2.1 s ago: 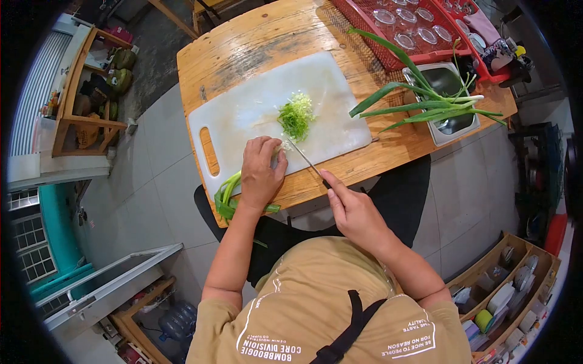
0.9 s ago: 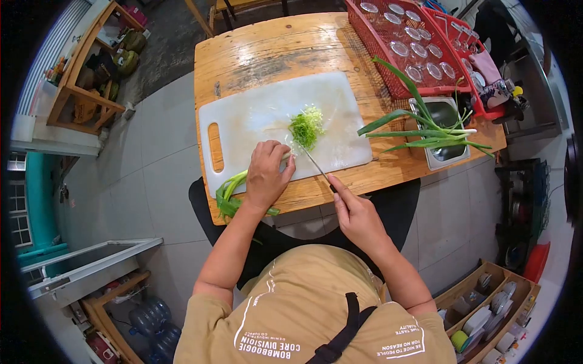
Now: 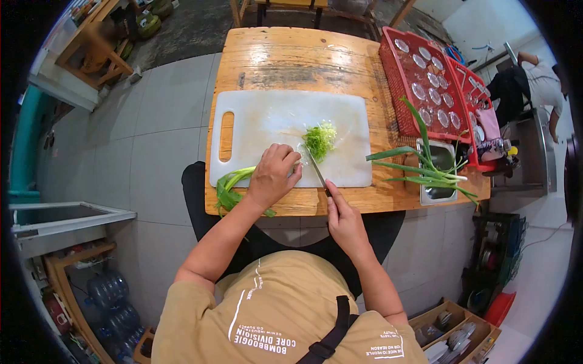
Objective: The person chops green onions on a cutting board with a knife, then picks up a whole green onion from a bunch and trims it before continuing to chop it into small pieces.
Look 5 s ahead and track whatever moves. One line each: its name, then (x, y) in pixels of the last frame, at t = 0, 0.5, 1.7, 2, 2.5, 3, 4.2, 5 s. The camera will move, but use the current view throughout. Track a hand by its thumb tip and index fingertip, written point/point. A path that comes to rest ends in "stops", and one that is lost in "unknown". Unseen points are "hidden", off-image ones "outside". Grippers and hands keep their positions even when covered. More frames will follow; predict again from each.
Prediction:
black-handled kitchen knife: (320, 176) (319, 181) (316, 182) (319, 177) (317, 181) (309, 184) stops
right hand: (329, 199)/(327, 177) (330, 207)/(328, 185) (326, 208)/(325, 185) (327, 203)/(327, 180) (324, 206)/(324, 183) (315, 207)/(316, 182) stops

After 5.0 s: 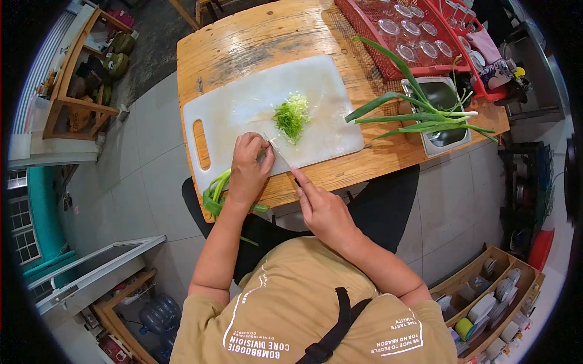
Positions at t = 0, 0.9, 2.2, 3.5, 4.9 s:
black-handled kitchen knife: (288, 167) (286, 163) (298, 165) (307, 172) (302, 170)
left hand: (269, 146)/(265, 144) (270, 147)/(266, 144) (268, 147)/(271, 136) (268, 153)/(277, 142) unknown
right hand: (299, 193)/(295, 163) (296, 190)/(293, 160) (308, 190)/(301, 163) (328, 201)/(322, 172) (311, 191)/(307, 165)

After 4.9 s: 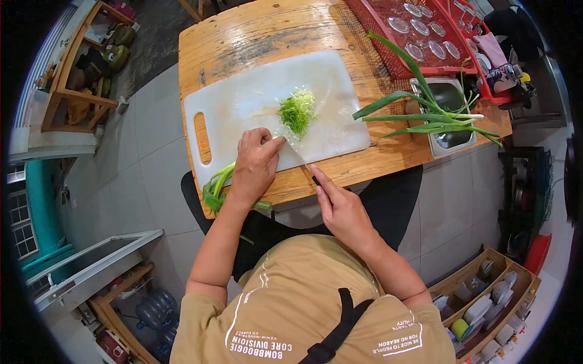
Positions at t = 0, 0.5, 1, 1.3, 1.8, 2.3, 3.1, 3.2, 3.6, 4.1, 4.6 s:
black-handled kitchen knife: (307, 167) (309, 170) (307, 169) (304, 164) (306, 168) (306, 160) (297, 171) stops
right hand: (316, 189)/(312, 162) (322, 195)/(319, 167) (317, 191)/(314, 164) (312, 184)/(308, 158) (319, 193)/(315, 168) (315, 182)/(312, 159) (308, 199)/(305, 168) (307, 199)/(304, 167) (307, 201)/(304, 168) (304, 197)/(302, 166) (303, 194)/(300, 165)

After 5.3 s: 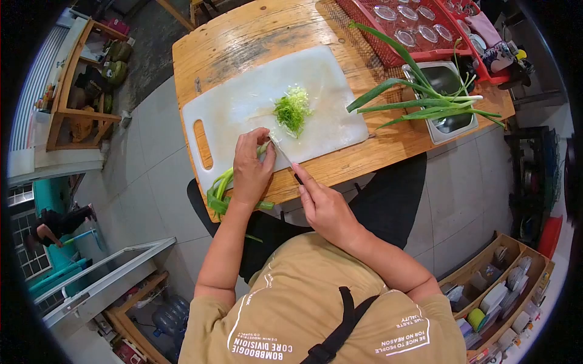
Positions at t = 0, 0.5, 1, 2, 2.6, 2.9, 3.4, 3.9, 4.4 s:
black-handled kitchen knife: (291, 165) (292, 165) (291, 164) (290, 159) (293, 153) (302, 143) (305, 145) (311, 149) (313, 152)
left hand: (270, 143)/(266, 129) (269, 143)/(265, 129) (272, 142)/(266, 129) (269, 143)/(264, 129) (265, 141)/(257, 124) (265, 140)/(266, 124) (276, 146)/(293, 130) (269, 133)/(281, 116) (275, 139)/(291, 126)
right hand: (301, 189)/(296, 160) (302, 191)/(299, 162) (302, 188)/(297, 161) (300, 186)/(295, 157) (307, 184)/(299, 155) (316, 175)/(308, 145) (318, 174)/(313, 141) (324, 176)/(324, 142) (324, 176)/(324, 141)

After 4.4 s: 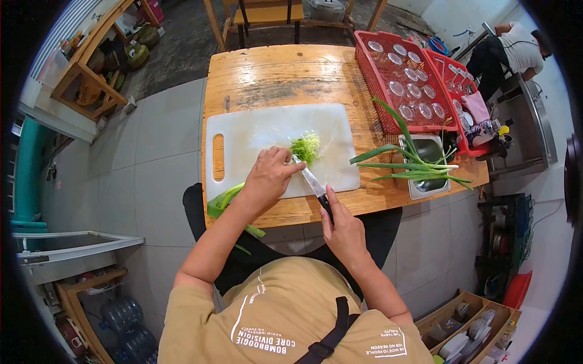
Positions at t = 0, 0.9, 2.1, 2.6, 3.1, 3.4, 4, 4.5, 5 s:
black-handled kitchen knife: (318, 188) (318, 190) (312, 194) (308, 196) (303, 196) (303, 196) (300, 193) stops
left hand: (288, 171)/(304, 164) (289, 163)/(292, 155) (275, 175)/(273, 167) (284, 171)/(282, 167) stops
right hand: (322, 210)/(329, 182) (328, 208)/(329, 203) (322, 213)/(324, 203) (315, 212)/(316, 197) (310, 215)/(310, 197) (309, 215)/(310, 197) (306, 212)/(307, 192) stops

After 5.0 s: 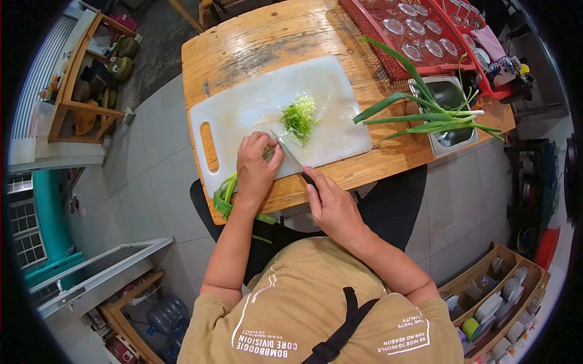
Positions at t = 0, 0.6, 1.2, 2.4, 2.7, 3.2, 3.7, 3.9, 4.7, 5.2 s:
black-handled kitchen knife: (299, 166) (298, 165) (305, 173) (307, 167) (315, 175) (314, 168) (308, 164) (306, 164) (308, 160) (310, 166)
left hand: (277, 146)/(271, 144) (279, 144)/(273, 144) (278, 144)/(272, 144) (276, 150)/(285, 139) (276, 150)/(284, 141) (275, 151)/(284, 141) (277, 152)/(284, 141) (276, 152)/(284, 141) (275, 152)/(283, 140) (276, 147)/(274, 139)
right hand: (308, 186)/(306, 165) (308, 184)/(306, 165) (316, 191)/(314, 170) (316, 190)/(314, 167) (331, 199)/(328, 177) (324, 188)/(320, 163) (317, 181)/(314, 158) (315, 183)/(312, 160) (318, 178)/(316, 156) (319, 187)/(317, 165)

